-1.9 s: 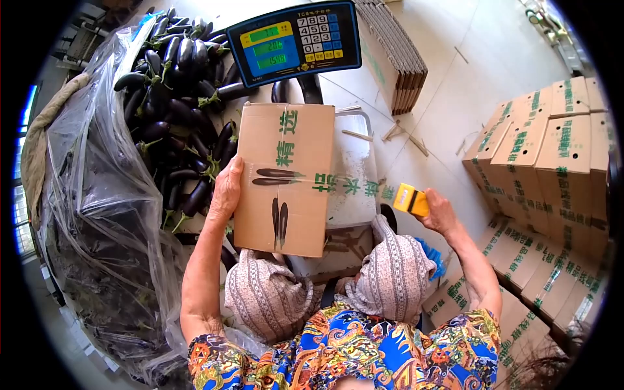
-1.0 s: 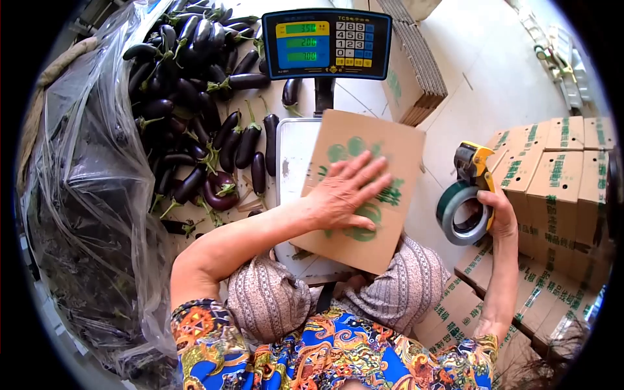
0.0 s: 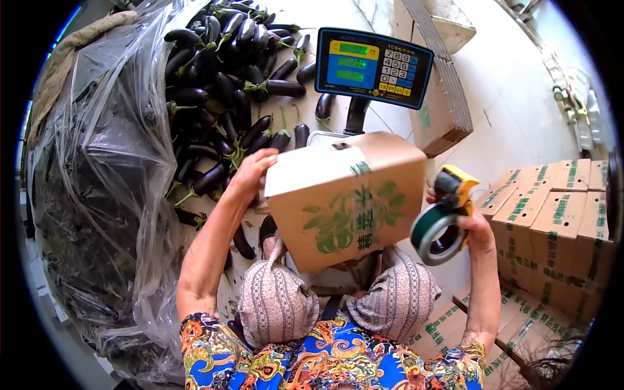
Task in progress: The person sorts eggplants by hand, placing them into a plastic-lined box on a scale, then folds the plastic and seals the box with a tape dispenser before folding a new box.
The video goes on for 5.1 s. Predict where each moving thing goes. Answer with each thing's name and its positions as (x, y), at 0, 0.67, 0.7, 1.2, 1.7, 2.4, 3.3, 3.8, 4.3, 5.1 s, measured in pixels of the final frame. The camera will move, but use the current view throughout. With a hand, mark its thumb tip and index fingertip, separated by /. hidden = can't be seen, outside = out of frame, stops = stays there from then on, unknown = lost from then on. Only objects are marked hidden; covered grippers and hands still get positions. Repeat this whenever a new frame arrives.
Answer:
packed cardboard box with eggplant-print tape: (346, 200) (365, 209) (365, 209) (365, 209) (365, 209) (365, 209) (365, 209) (365, 209) (368, 211) (361, 214)
yellow tape dispenser: (447, 210) (445, 216) (440, 214) (400, 209) (391, 214) (376, 209) (383, 210) (385, 210) (371, 213) (443, 237)
left hand: (274, 159)/(279, 154) (376, 172)/(388, 174) (378, 171)/(395, 184) (362, 188)/(371, 192) (251, 159)/(254, 166) (258, 172)/(263, 176) (301, 168)/(296, 159) (314, 158)/(320, 142) (347, 165)/(329, 130) (341, 163)/(330, 132)
right hand: (461, 223)/(439, 187) (430, 242)/(456, 206) (425, 242)/(451, 205) (392, 237)/(411, 198) (395, 237)/(413, 203) (382, 229)/(391, 199) (377, 230)/(385, 196) (383, 227)/(386, 194) (392, 231)/(396, 202) (443, 248)/(453, 231)

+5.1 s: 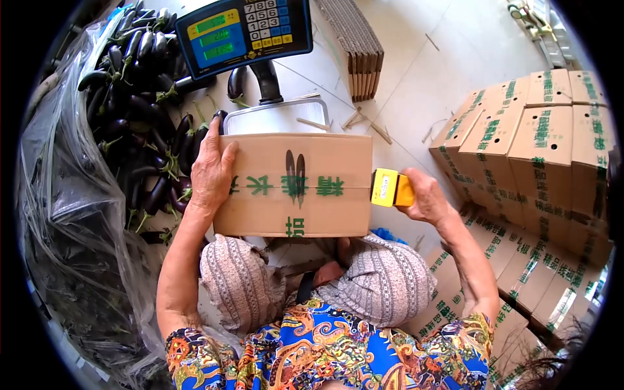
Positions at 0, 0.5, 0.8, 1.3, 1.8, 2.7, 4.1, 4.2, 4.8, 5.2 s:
packed cardboard box with eggplant-print tape: (293, 185) (272, 191) (271, 190) (279, 190) (294, 190) (291, 188) (368, 369) (369, 363) (380, 338) (377, 343)
yellow tape dispenser: (392, 188) (364, 200) (383, 200) (367, 192) (393, 193) (388, 186) stops
left hand: (234, 145)/(215, 118) (218, 139)/(205, 114) (215, 141)/(202, 116) (223, 144)/(206, 117) (231, 140)/(221, 122) (240, 104)/(253, 98) (426, 383)/(410, 378) (422, 376)/(408, 368) (402, 334)/(403, 321) (401, 355)/(420, 353)
right hand: (396, 201)/(403, 179) (365, 205)/(374, 184) (389, 208)/(396, 193) (376, 200)/(375, 186) (363, 195)/(366, 177) (371, 167)/(347, 163) outside/(368, 380) outside/(367, 377) (385, 371)/(380, 364) (370, 370)/(368, 362)

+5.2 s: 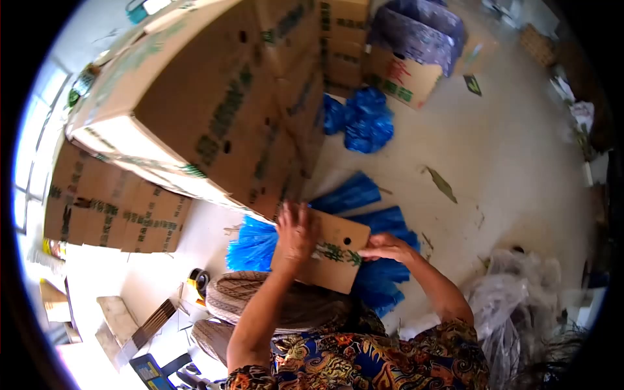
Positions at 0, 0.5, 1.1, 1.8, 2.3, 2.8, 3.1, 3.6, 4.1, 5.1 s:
packed cardboard box with eggplant-print tape: (325, 251) (317, 251) (308, 252) (308, 252) (308, 252) (308, 252) (308, 252) (308, 252) (314, 247) (318, 242)
empty cardboard box with green print: hidden hidden (128, 349) (122, 337) (121, 305) (130, 341) (62, 338) (569, 251) (412, 124) (442, 154)
crumpled blue plastic bag: (369, 132) (369, 132) (369, 132) (369, 132) (369, 132) (369, 132) hidden hidden hidden (460, 201)
left hand: (317, 223)/(300, 201) (221, 299)/(195, 283) (137, 339)/(128, 340) (125, 321)/(125, 320) (123, 336)/(115, 328) (124, 356)/(107, 354) (210, 363)/(126, 379) (410, 289)/(449, 263) (351, 186)/(366, 157) (367, 173)/(387, 158)
right hand: (358, 254)/(359, 249) (317, 257)/(329, 260) (220, 333)/(229, 329) (212, 320)/(224, 322) (181, 283)/(146, 263) (200, 325)/(193, 317) (218, 374)/(192, 357) (421, 282)/(439, 242) (333, 246)/(338, 226) (330, 237)/(335, 216)

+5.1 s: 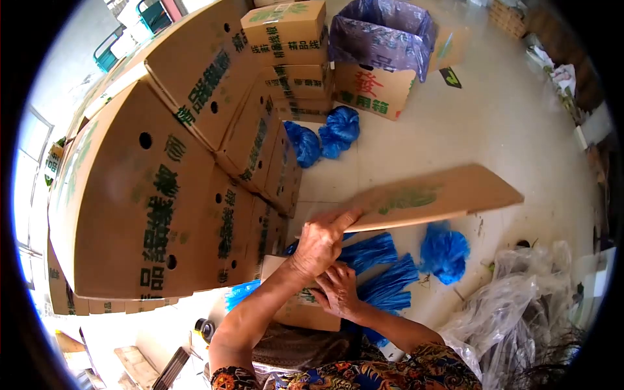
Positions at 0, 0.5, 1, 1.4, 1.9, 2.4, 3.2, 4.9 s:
packed cardboard box with eggplant-print tape: (302, 295) (310, 289) (303, 290) (302, 289) (300, 291) (301, 290) (301, 290) (309, 266)
empty cardboard box with green print: (419, 198) (354, 118) (393, 145) (428, 169) (368, 163) (383, 148) (394, 140) (51, 237)
crumpled blue plastic bag: (444, 252) (454, 279) stops
crumpled blue plastic bag: (339, 130) (363, 146) (395, 171) (408, 192) (468, 246) stops
crumpled blue plastic bag: (302, 143) (302, 143) (302, 143) (302, 143) (302, 143) (302, 143) (350, 176) (434, 246)
left hand: (336, 229)/(356, 210) (312, 171)/(317, 154) (317, 179)/(332, 161) (365, 213)/(373, 198) (340, 204)/(346, 187) (350, 187)/(354, 175) (316, 213)/(330, 192) (173, 327)/(167, 307)
right hand: (313, 290)/(314, 270) (311, 286)/(311, 267) (309, 286)/(309, 266) (310, 285)/(310, 265) (309, 284)/(309, 264) (311, 285)/(311, 267) (308, 283)/(309, 264) (351, 268)/(348, 265)

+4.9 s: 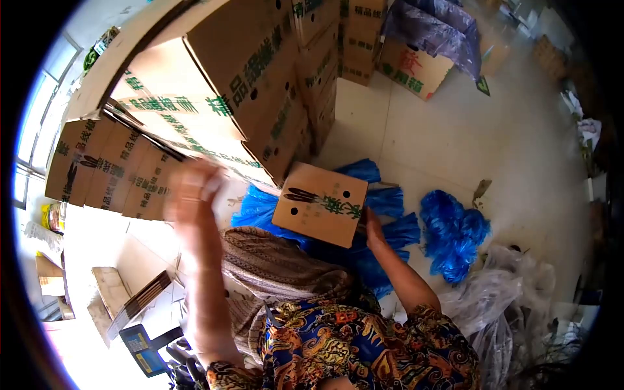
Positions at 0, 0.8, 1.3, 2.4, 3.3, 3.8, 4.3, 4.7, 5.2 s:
packed cardboard box with eggplant-print tape: (321, 204) (374, 229) (392, 236) (413, 90) (413, 90) hidden hidden hidden hidden
empty cardboard box with green print: (122, 54) (122, 54) (122, 54) (122, 54) (89, 339) (146, 354) (157, 346) (159, 382) outside
left hand: (209, 172)/(207, 158) (366, 227)/(355, 213) (357, 207)/(347, 206) (100, 181)/(100, 162) unknown
right hand: (365, 205)/(361, 206) (426, 217)/(414, 217) (425, 232)/(410, 230) (340, 144)/(339, 147) (190, 293)/(190, 292) (139, 361)/(131, 322) (158, 348)/(136, 334) (182, 386)/outside (205, 383)/outside

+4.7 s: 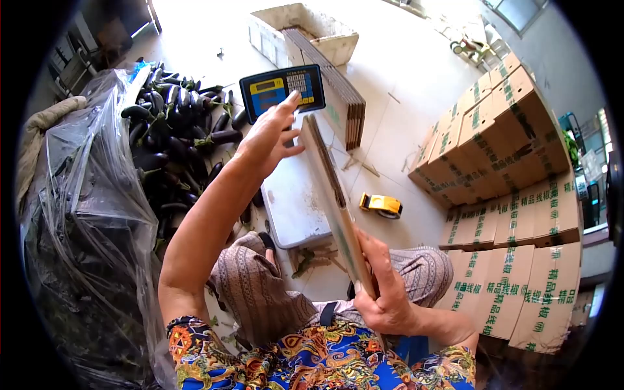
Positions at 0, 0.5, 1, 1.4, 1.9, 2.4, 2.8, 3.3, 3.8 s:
empty cardboard box with green print: (337, 205) (310, 216) (310, 186) (316, 192) (329, 189) (310, 173) (282, 174) (278, 196) (272, 190)
left hand: (293, 93)/(290, 107) (281, 124)/(280, 117) (312, 150)/(308, 113) (314, 152)/(309, 148) (323, 113)/(299, 104) (246, 130)/(256, 107) (216, 171)/(231, 147) (253, 199)/(254, 187) (237, 157)/(222, 141)
right hand: (365, 287)/(360, 233) (349, 304)/(350, 281) (333, 285)/(327, 255) (328, 189)/(341, 167) (328, 175)/(332, 158) (362, 156)/(363, 158) (344, 129)/(345, 129) (271, 183)/(256, 166) (279, 178)/(262, 176)

